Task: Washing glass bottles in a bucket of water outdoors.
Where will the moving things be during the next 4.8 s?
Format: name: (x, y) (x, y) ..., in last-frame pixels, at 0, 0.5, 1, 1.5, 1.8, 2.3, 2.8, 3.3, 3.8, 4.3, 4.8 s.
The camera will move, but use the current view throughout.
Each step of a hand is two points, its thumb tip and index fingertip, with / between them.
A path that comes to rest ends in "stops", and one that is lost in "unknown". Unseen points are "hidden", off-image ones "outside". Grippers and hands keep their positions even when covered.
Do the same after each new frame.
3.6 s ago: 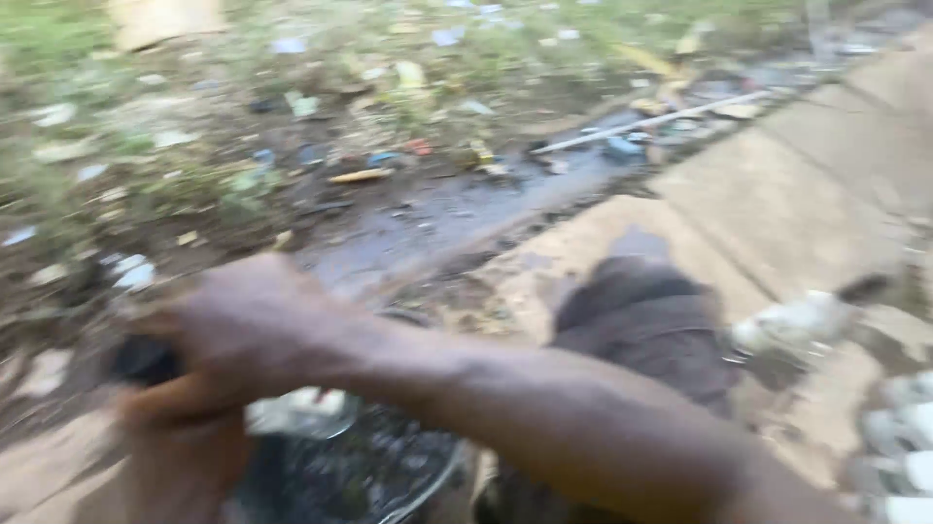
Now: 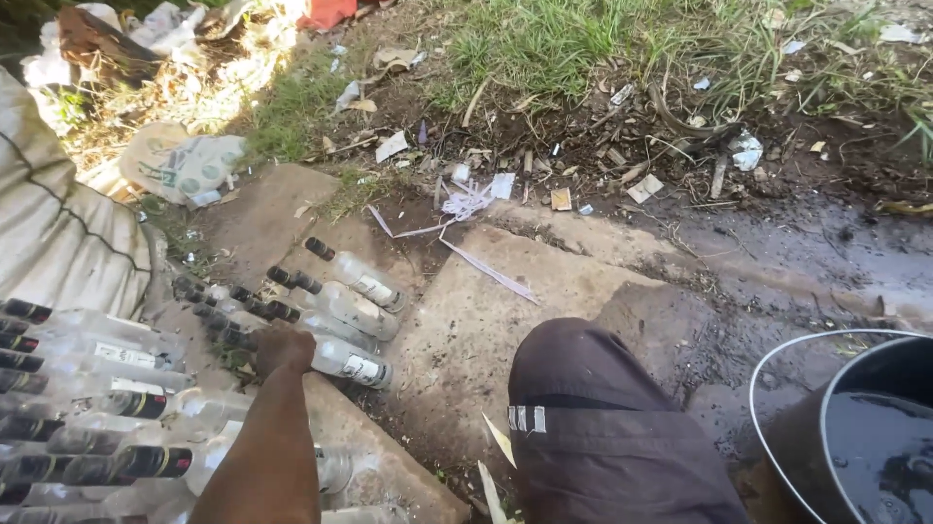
clear glass bottle with black cap and white label: (338, 358) (446, 373) (618, 397) outside (910, 417) outside (918, 410) outside (908, 434) (843, 426) (865, 419)
dark scrubbing pad: hidden outside outside outside (926, 431) (873, 369) (903, 513) (893, 347) (882, 355) (871, 362) hidden

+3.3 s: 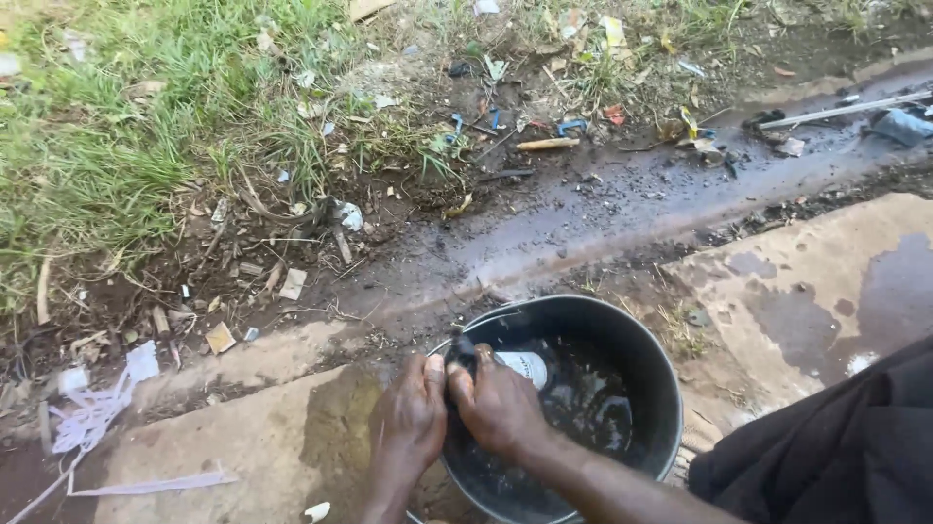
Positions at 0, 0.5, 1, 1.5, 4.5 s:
clear glass bottle with black cap and white label: (513, 371) (501, 409) (472, 433) (484, 411) (485, 389)
dark scrubbing pad: (462, 352) (464, 358) (466, 364) hidden (504, 393)
left hand: (440, 366)/(439, 386) (451, 397)/(444, 388) (452, 398)/(444, 406) (443, 408)/(435, 397) (476, 387)/(468, 369)
right hand: (459, 369)/(479, 356) (548, 375)/(569, 381) (466, 372)/(484, 393) (549, 420)/(555, 419) (493, 359)/(488, 367)

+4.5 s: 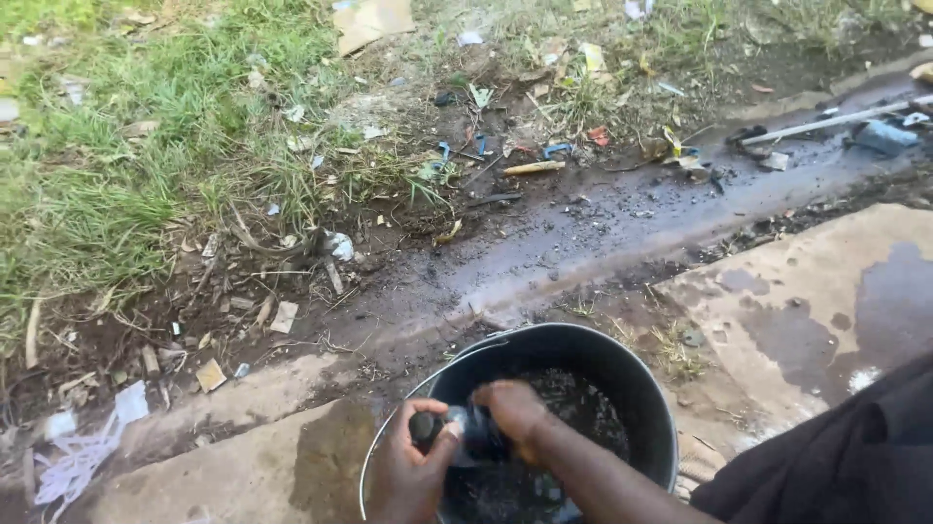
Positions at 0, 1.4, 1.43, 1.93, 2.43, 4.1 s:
clear glass bottle with black cap and white label: (461, 434) hidden hidden (492, 418) (486, 413) (466, 443)
dark scrubbing pad: (485, 432) (463, 388) (466, 384) (492, 412) (511, 388) (498, 476)
left hand: (451, 432)/(444, 413) (449, 368)/(473, 381) (458, 367)/(478, 383) (473, 406)/(472, 378) (502, 416)/(487, 403) (456, 416)/(456, 415)
right hand: (474, 397)/(469, 405) (437, 411)/(473, 397) (437, 394)/(470, 384) (423, 360)/(461, 373) (498, 348)/(515, 375) (483, 474)/(480, 458)

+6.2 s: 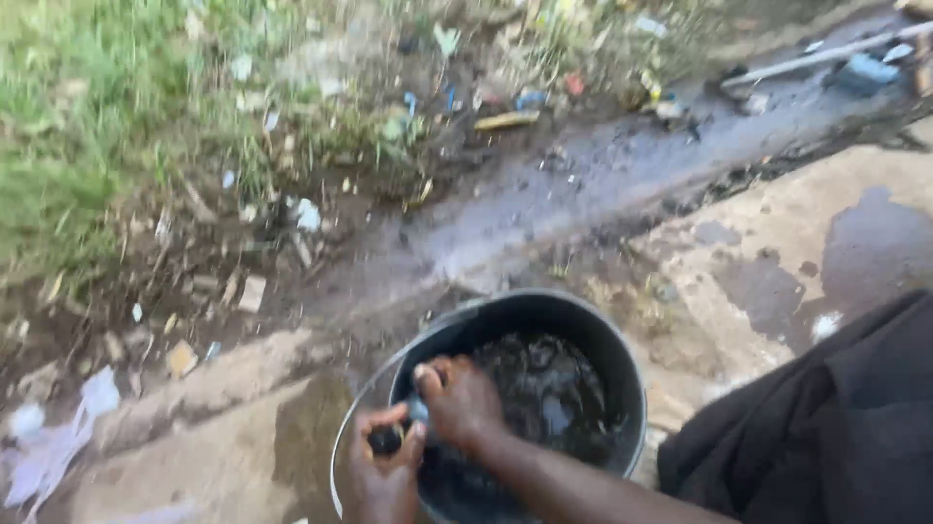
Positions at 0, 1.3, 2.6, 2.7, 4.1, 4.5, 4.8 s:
clear glass bottle with black cap and white label: (414, 416) (455, 418) (434, 407) (435, 403) (345, 435) (333, 425) (326, 423)
left hand: (420, 436)/(402, 424) (440, 458)/(431, 448) (418, 430)/(402, 421) (415, 428)/(401, 419) (218, 442)/(254, 437) (200, 440)/(223, 440) (232, 421)/(237, 421)
right hand: (431, 371)/(433, 375) (476, 387)/(477, 390) (492, 388)/(494, 388) (496, 400)/(503, 397) (484, 333)/(505, 338) (478, 317)/(487, 330) (389, 415)/(389, 376)

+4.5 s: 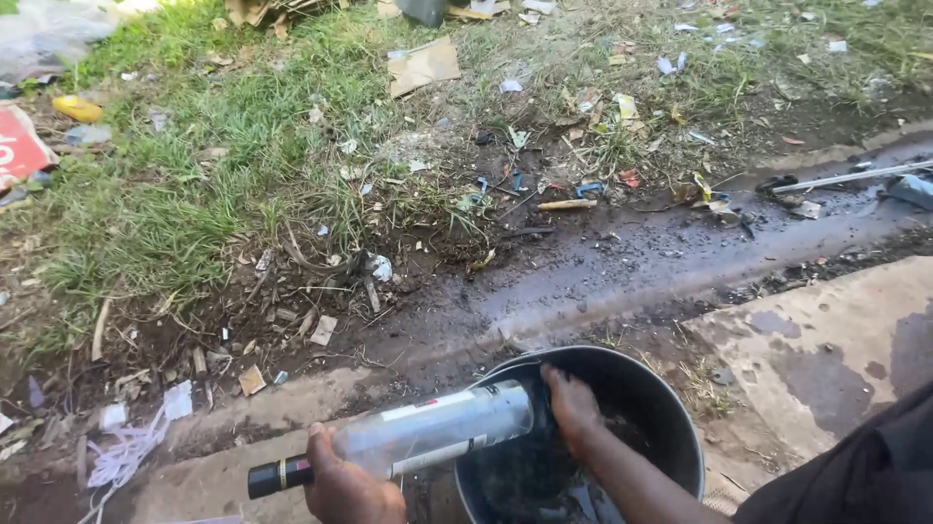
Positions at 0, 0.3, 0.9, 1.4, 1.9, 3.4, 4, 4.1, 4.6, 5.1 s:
clear glass bottle with black cap and white label: (415, 437) (411, 433) (423, 441) (430, 432) (443, 420) (502, 445) (521, 459) stops
dark scrubbing pad: hidden (480, 420) (441, 420) hidden hidden hidden hidden hidden hidden hidden
left hand: (314, 426)/(326, 433) (340, 415)/(341, 418) (366, 415)/(372, 410) (337, 414)/(352, 403) (352, 390)/(367, 373) (466, 395)/(466, 404) (524, 411)/(524, 415) (528, 408)/(524, 415) (526, 404)/(521, 398) (531, 425)/(517, 417)
right hand: (545, 365)/(549, 381) (469, 433)/(471, 399) (445, 438)/(438, 394) (500, 380)/(491, 382) (519, 427)/(490, 401) (505, 357)/(509, 374) (567, 467)/(570, 458) (581, 494)/(583, 494) (463, 405)/(492, 386) (560, 421)/(585, 420)

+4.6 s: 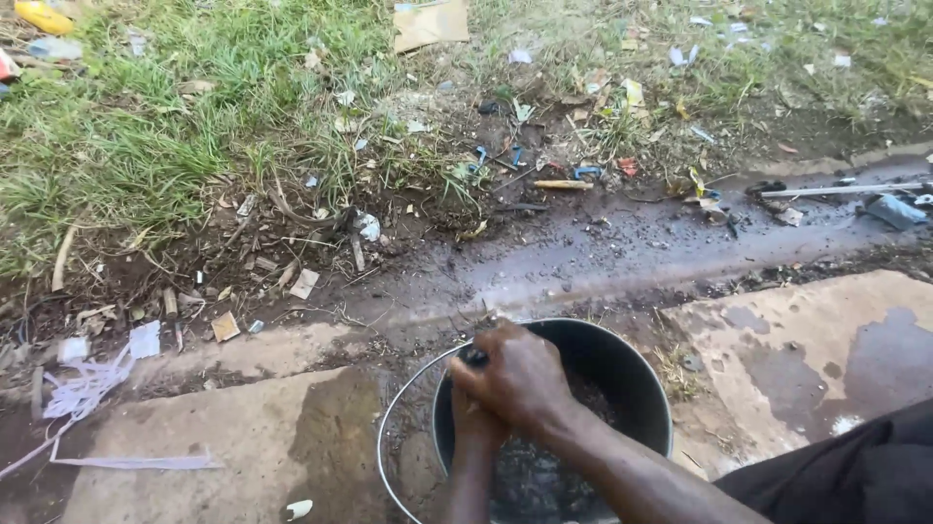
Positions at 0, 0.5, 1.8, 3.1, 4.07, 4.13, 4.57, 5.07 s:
clear glass bottle with black cap and white label: (499, 418) (495, 419) (428, 402) (463, 409) (497, 389) (493, 390) (522, 395) (467, 384)
dark scrubbing pad: hidden hidden hidden hidden (445, 378) (456, 367) (424, 361) (501, 300)
left hand: (510, 366)/(505, 361) (512, 387)/(498, 380) (354, 364)/(383, 351) (427, 365)/(426, 343) (399, 355)/(410, 348) (400, 357)/(400, 360) (424, 327)/(451, 327) (439, 355)/(448, 334)
right hand: (450, 360)/(479, 346) (536, 390)/(559, 391) (504, 366)/(504, 373) (533, 397)/(533, 396) (425, 376)/(433, 338) (438, 360)/(441, 334) (396, 365)/(402, 344) (472, 282)/(469, 327)

